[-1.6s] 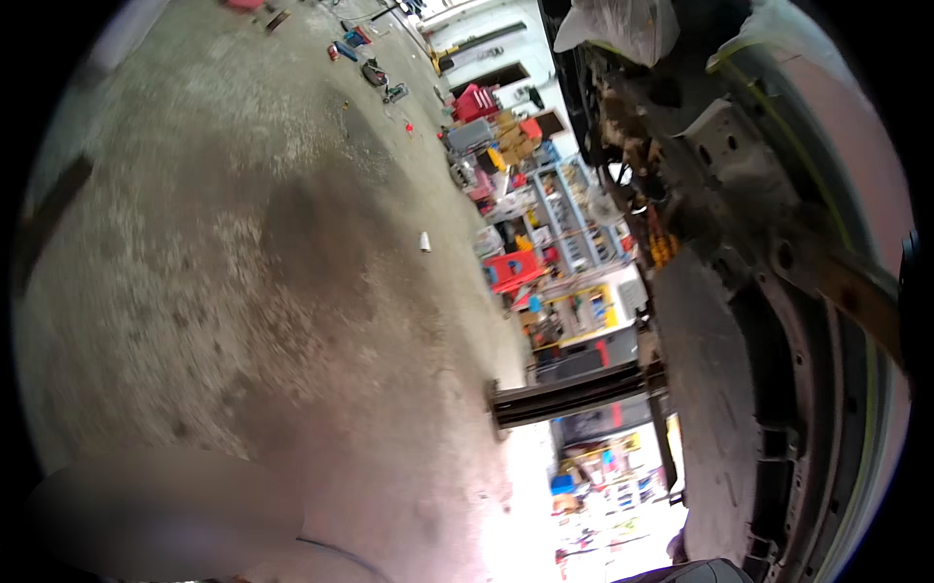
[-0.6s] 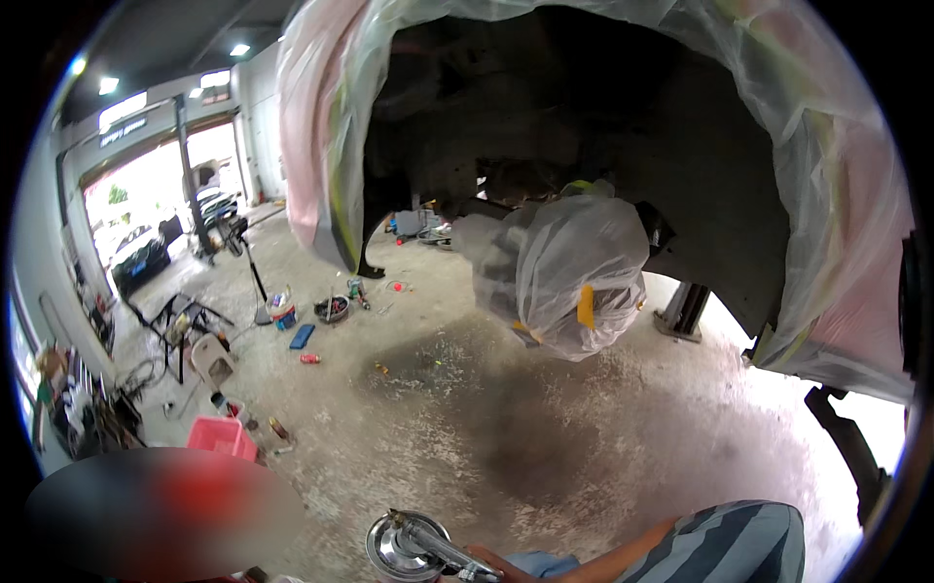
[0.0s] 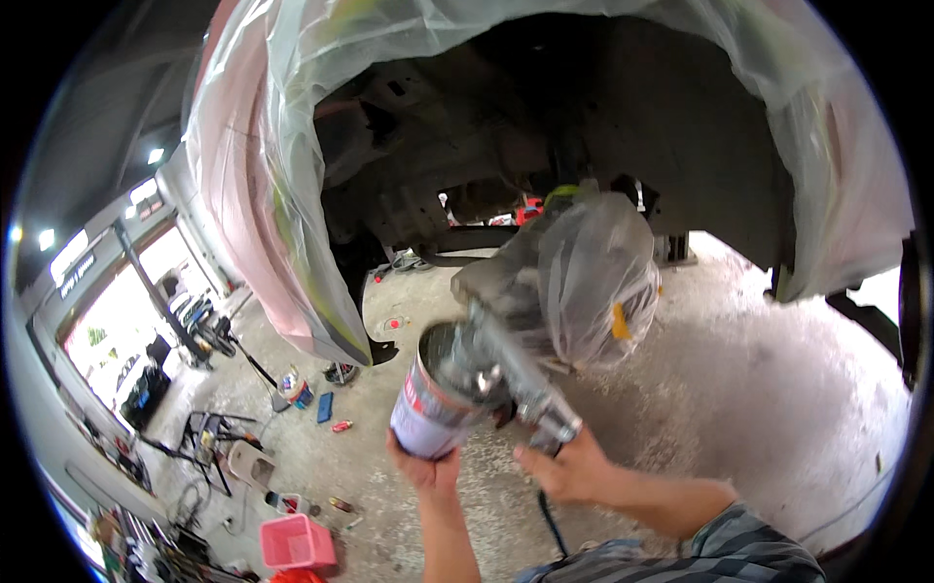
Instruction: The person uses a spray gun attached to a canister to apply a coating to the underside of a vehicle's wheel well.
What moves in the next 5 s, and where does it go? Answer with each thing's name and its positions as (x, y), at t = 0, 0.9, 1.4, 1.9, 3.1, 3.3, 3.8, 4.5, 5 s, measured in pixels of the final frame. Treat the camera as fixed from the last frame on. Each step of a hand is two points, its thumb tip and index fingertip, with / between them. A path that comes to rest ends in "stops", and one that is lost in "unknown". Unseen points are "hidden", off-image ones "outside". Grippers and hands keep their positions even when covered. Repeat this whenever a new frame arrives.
metal spray gun with white canister: (455, 382) (435, 298) (412, 276) (401, 272) (438, 262) (463, 248) (454, 272) (444, 308) (478, 307)
left hand: (386, 433)/(409, 403) (399, 346)/(426, 329) (376, 347)/(402, 326) (361, 354)/(387, 326) (371, 367)/(386, 334) (381, 325)/(401, 298) (384, 320)/(411, 303) (393, 362)/(418, 342) (398, 342)/(429, 324)
right hand: (518, 453)/(521, 402) (450, 312)/(464, 282) (435, 290)/(453, 256) (445, 309)/(459, 261) (507, 297)/(509, 269) (508, 279)/(519, 259) (463, 277)/(479, 258) (446, 331)/(456, 313) (471, 355)/(480, 338)

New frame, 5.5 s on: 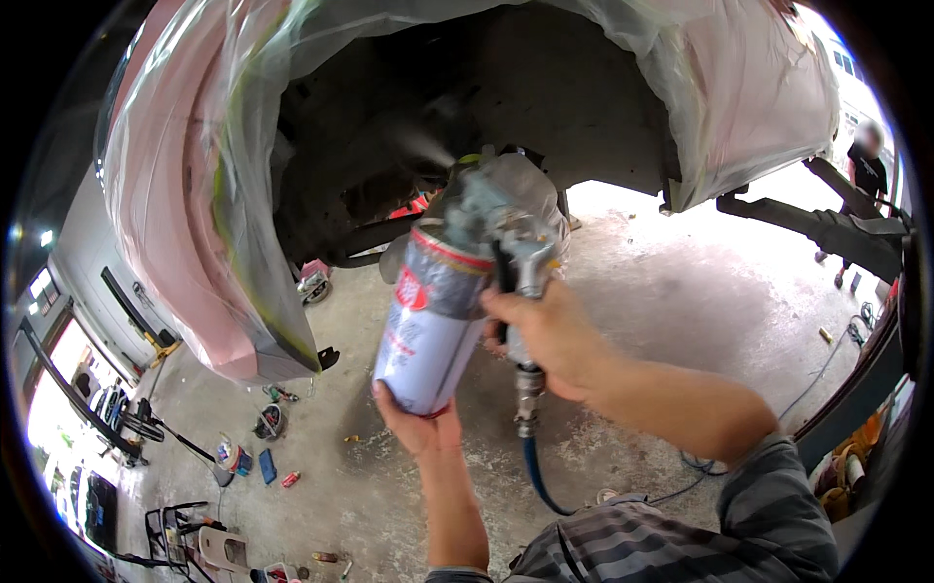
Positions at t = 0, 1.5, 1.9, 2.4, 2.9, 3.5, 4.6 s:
metal spray gun with white canister: (452, 291) (539, 232) (557, 207) (569, 225) (595, 213) (627, 243) (618, 235)
left hand: (377, 384)/(394, 359) (484, 358)/(492, 324) (499, 326)/(511, 294) (505, 312)/(533, 291) (538, 296)/(565, 274) (579, 310)/(607, 292) (583, 289)/(617, 278)
right hand: (483, 303)/(483, 297) (594, 234)/(585, 231) (618, 208)/(603, 191) (588, 224)/(584, 224) (608, 221)/(616, 213) (636, 258)/(645, 233) (580, 284)/(610, 253)

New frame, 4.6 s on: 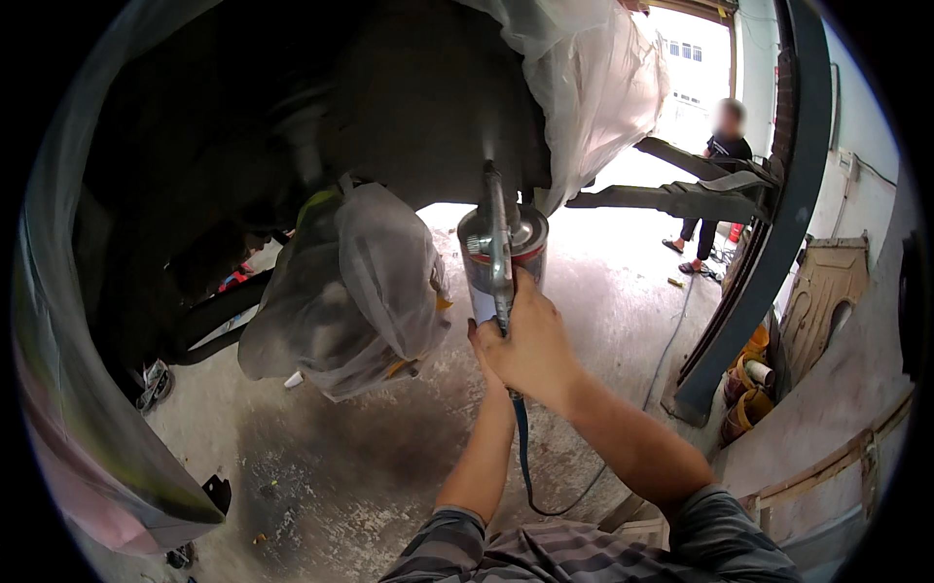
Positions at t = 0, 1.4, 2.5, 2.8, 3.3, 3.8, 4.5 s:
metal spray gun with white canister: (501, 255) (517, 279) (513, 234) (488, 213) (503, 213) (501, 207) (495, 193)
left hand: (465, 319)/(494, 299) (479, 328)/(505, 322) (471, 286)/(499, 272) (470, 268)/(490, 251) (468, 262)/(498, 246) (468, 256)/(493, 238) (460, 254)/(494, 233)
right hand: (489, 319)/(511, 277) (521, 296)/(534, 288) (519, 260)/(532, 254) (499, 255)/(516, 240) (508, 247)/(527, 234) (503, 241)/(518, 229) (512, 237)/(520, 223)

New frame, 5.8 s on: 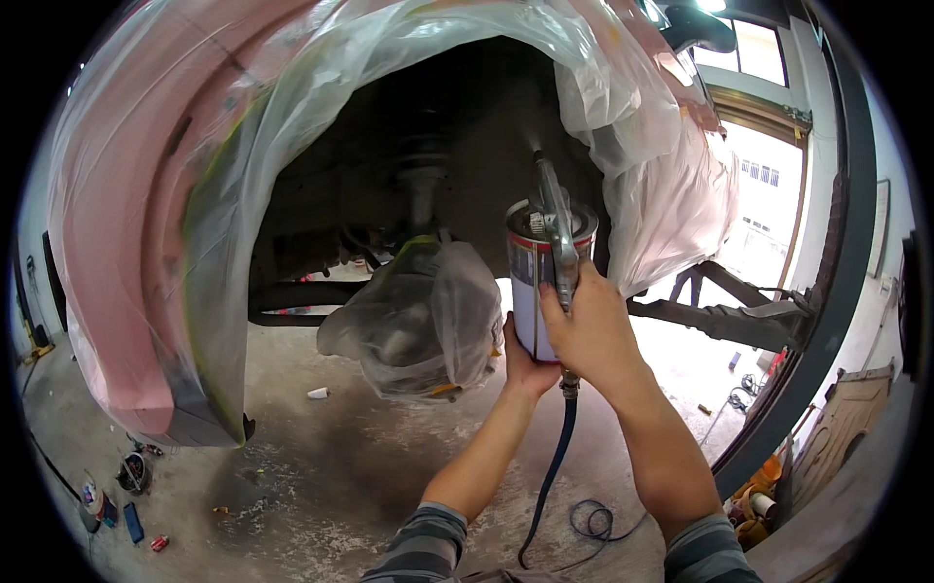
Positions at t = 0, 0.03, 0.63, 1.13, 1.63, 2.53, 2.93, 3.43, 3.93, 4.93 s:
metal spray gun with white canister: (547, 259) (547, 254) (523, 271) (559, 328) (542, 336) (509, 369) (456, 320) (407, 408) (339, 414) (280, 407)
left hand: (512, 306)/(545, 292) (512, 301)/(545, 287) (496, 324)/(531, 309) (520, 374)/(556, 370) (495, 385)/(533, 378) (446, 436)/(469, 416) (363, 413)/(382, 380) (338, 493)/(347, 464) (293, 495)/(309, 465) (265, 487)/(272, 465)
right hand: (551, 287)/(570, 280) (548, 283)/(569, 279) (513, 323)/(535, 303) (563, 345)/(574, 348) (572, 372)/(583, 371) (582, 388)/(570, 377) (554, 339)/(533, 331) (485, 420)/(467, 403) (393, 435)/(385, 415) (337, 442)/(333, 421)

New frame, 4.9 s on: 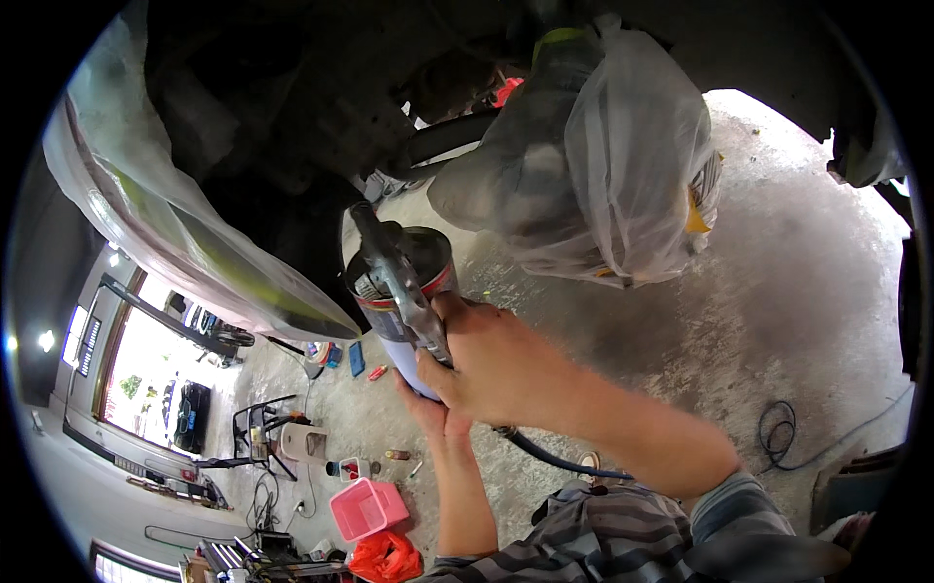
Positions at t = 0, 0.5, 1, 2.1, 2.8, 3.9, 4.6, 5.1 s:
metal spray gun with white canister: (401, 291) (427, 300) (451, 276) (392, 106) (474, 174) (798, 118) (769, 96) (741, 27)
left hand: (397, 367)/(419, 337) (404, 367)/(429, 334) (404, 331)/(443, 304) (331, 227)/(375, 188) (363, 268)/(401, 235) (690, 265)/(671, 209) (725, 186)/(731, 155) (701, 124)/(708, 97)
right hand: (423, 356)/(440, 318) (425, 382)/(441, 340) (413, 421)/(429, 363) (375, 209)/(427, 135) (507, 318)/(519, 253) unknown

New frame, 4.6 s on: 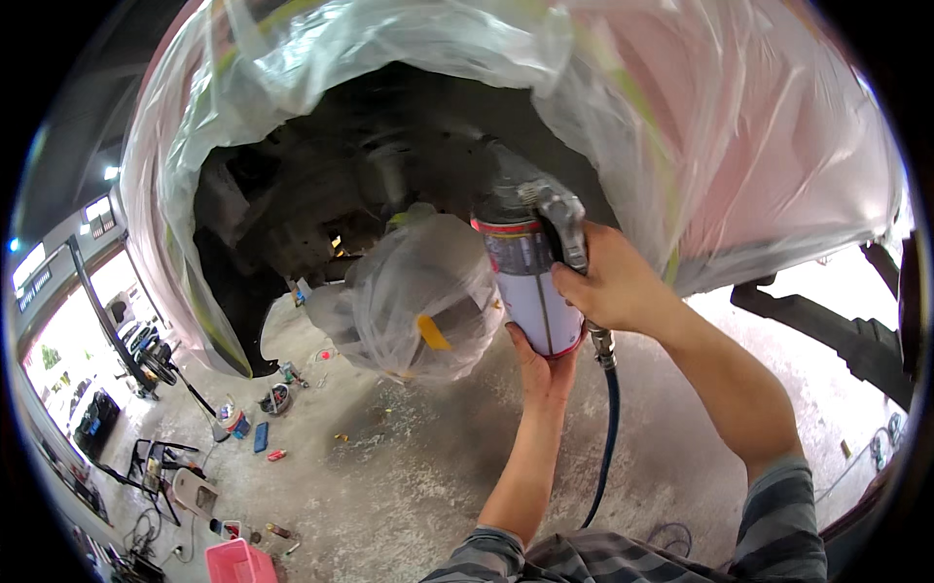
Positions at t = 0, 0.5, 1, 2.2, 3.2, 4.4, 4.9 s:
metal spray gun with white canister: (530, 251) (510, 202) (523, 277) (376, 219) (350, 198) (457, 243) (481, 292)
left hand: (504, 323)/(529, 301) (492, 278)/(517, 257) (511, 347)/(542, 329) (459, 340)/(503, 346) (434, 310)/(484, 325) (495, 347)/(545, 373) (503, 376)/(543, 405)
right hand: (563, 273)/(568, 257) (521, 227)/(530, 214) (456, 367)/(475, 342) (316, 313)/(323, 294) (284, 280)/(295, 271) (377, 314)/(402, 309) (394, 347)/(416, 341)

